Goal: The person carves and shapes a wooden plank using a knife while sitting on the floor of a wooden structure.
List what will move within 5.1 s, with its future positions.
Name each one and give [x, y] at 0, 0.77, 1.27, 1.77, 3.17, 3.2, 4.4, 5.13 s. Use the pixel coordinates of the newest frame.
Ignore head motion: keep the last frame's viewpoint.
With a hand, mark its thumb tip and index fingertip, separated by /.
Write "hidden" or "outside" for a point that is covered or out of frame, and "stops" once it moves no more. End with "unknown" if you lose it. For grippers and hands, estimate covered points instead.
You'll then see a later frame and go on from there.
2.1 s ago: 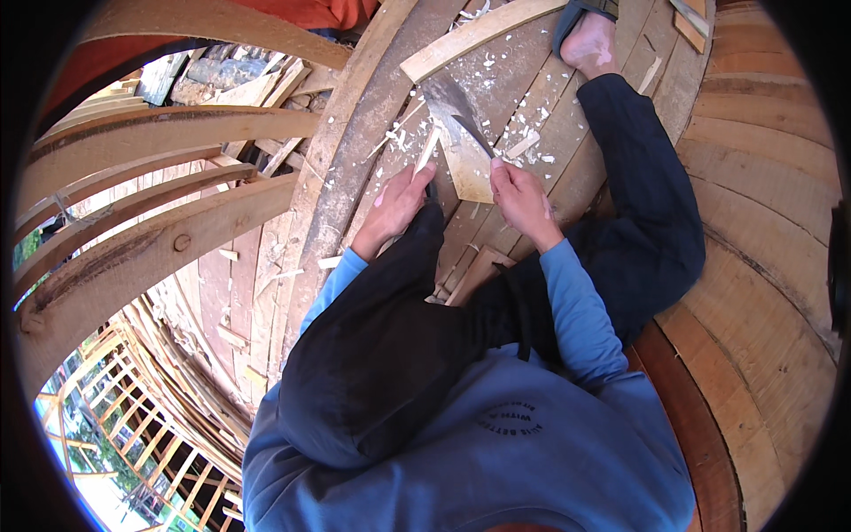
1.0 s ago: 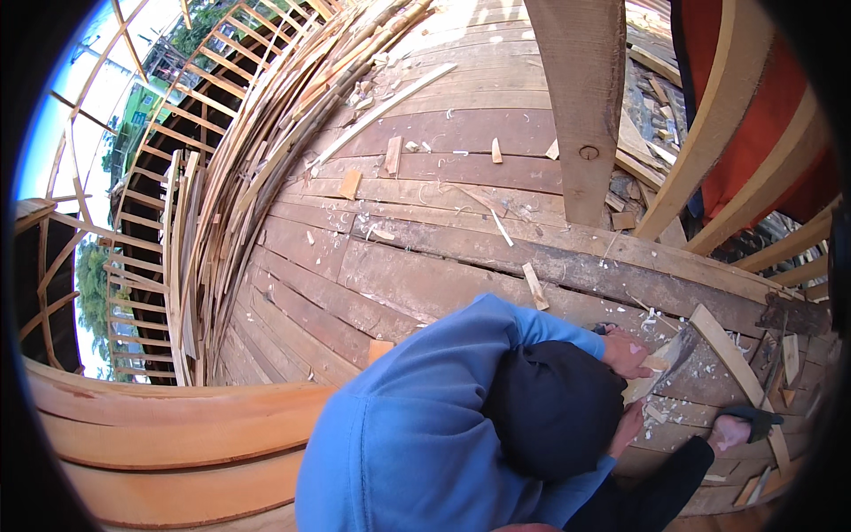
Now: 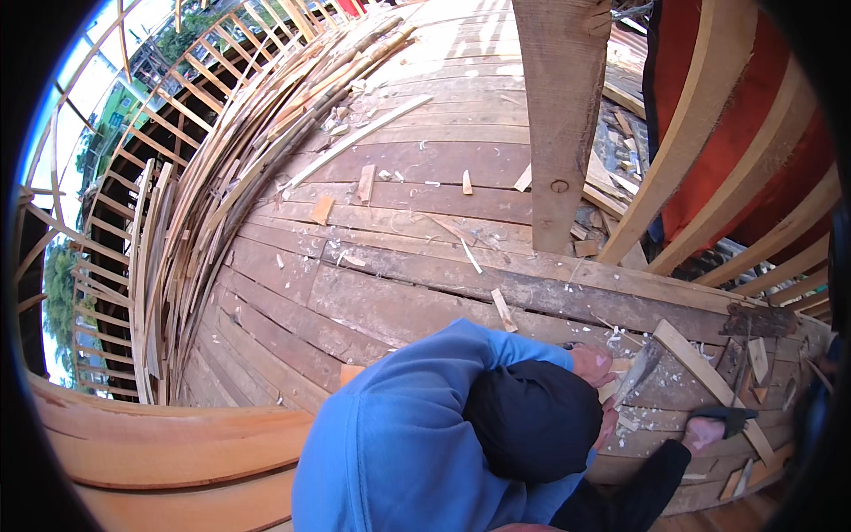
knife with curved dark blade: hidden hidden hidden hidden hidden hidden [623, 390] [655, 397]
small pale tapered wooden plank: [617, 366] [618, 369] [618, 377] [619, 383] [624, 383] [625, 383] [611, 368] [619, 352]
left hand: [612, 378]/[600, 361] [617, 380]/[606, 363] [617, 389]/[602, 372] [607, 394]/[599, 373] [608, 390]/[600, 381] [608, 389]/[600, 381] [595, 375]/[602, 356] [611, 365]/[603, 338]
right hand: [612, 394]/[599, 411] [647, 411]/[627, 424] [629, 413]/[609, 425] [622, 418]/[601, 427] [622, 416]/[603, 429] [621, 415]/[602, 429] [615, 407]/[592, 421] [646, 405]/[621, 415]

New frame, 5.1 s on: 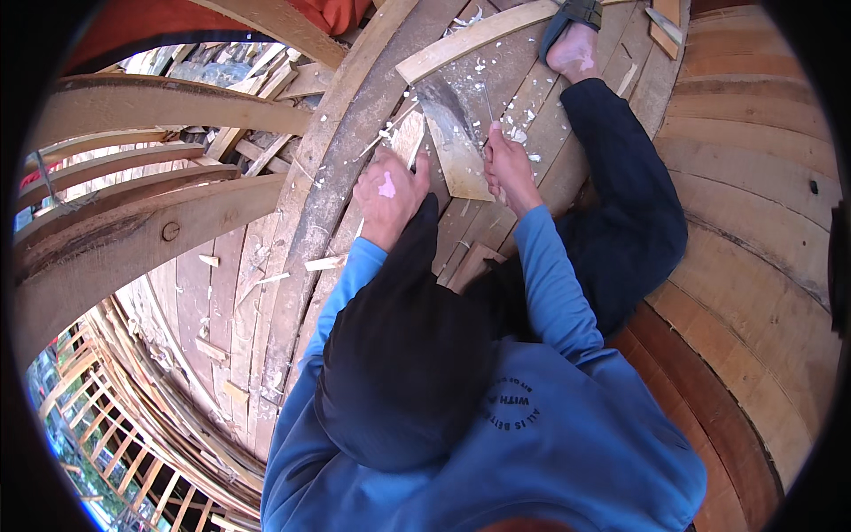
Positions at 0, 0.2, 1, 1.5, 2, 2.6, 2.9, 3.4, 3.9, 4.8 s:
knife with curved dark blade: [488, 105] [505, 122] [484, 111] [451, 141] [455, 145] [453, 146] [450, 147] [451, 147] [455, 150] [484, 155]
small pale tapered wooden plank: [406, 142] [405, 130] [423, 142] [416, 153] [417, 142] [416, 145] [415, 146] [414, 148] [419, 152] [439, 164]
left hand: [418, 158]/[381, 159] [415, 151]/[386, 148] [436, 158]/[411, 160] [428, 171]/[420, 162] [426, 161]/[406, 160] [435, 159]/[413, 165] [433, 159]/[409, 162] [426, 163]/[398, 157] [437, 165]/[414, 172] [439, 188]/[420, 168]
right hand: [494, 121]/[491, 158] [507, 130]/[503, 163] [491, 136]/[490, 170] [470, 159]/[484, 182] [472, 167]/[484, 192] [468, 165]/[476, 201] [464, 165]/[472, 203] [465, 166]/[473, 203] [469, 170]/[480, 207] [496, 180]/[498, 207]

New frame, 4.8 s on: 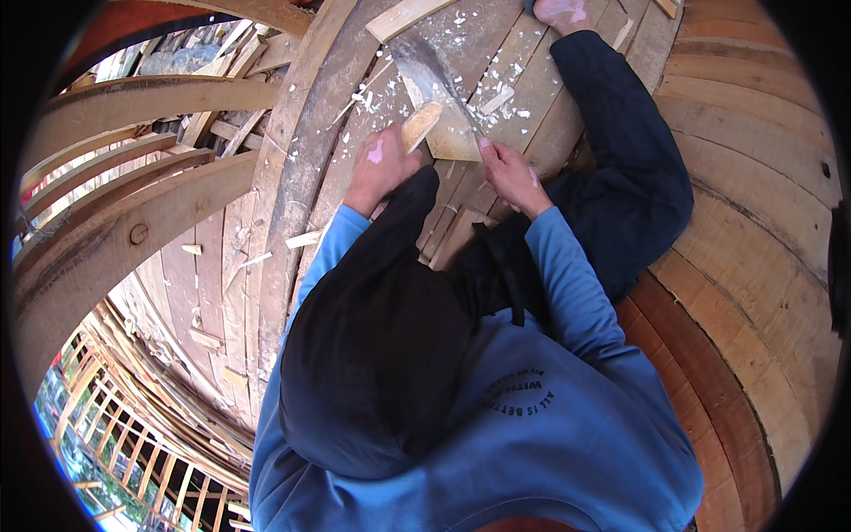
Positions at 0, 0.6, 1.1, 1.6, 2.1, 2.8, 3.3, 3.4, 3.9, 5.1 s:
knife with curved dark blade: [467, 114] [450, 125] [439, 128] [445, 135] [448, 134] [451, 136] [464, 106] [461, 101] [443, 132] [448, 133]
small pale tapered wooden plank: [418, 128] [415, 128] [411, 132] [426, 134] [423, 137] [428, 133] [435, 125] [434, 128] [427, 132] [427, 134]
left hand: [419, 153]/[397, 134] [421, 149]/[399, 137] [417, 151]/[400, 150] [423, 161]/[427, 159] [421, 162]/[427, 157] [428, 160]/[427, 156] [432, 156]/[431, 154] [430, 160]/[429, 158] stops
right hand: [481, 141]/[485, 170] [464, 144]/[475, 174] [455, 146]/[470, 174] [462, 153]/[477, 174] [464, 151]/[478, 173] [459, 151]/[469, 166] [467, 129]/[477, 142] [472, 122]/[481, 136] [455, 149]/[467, 164] [460, 144]/[472, 160]

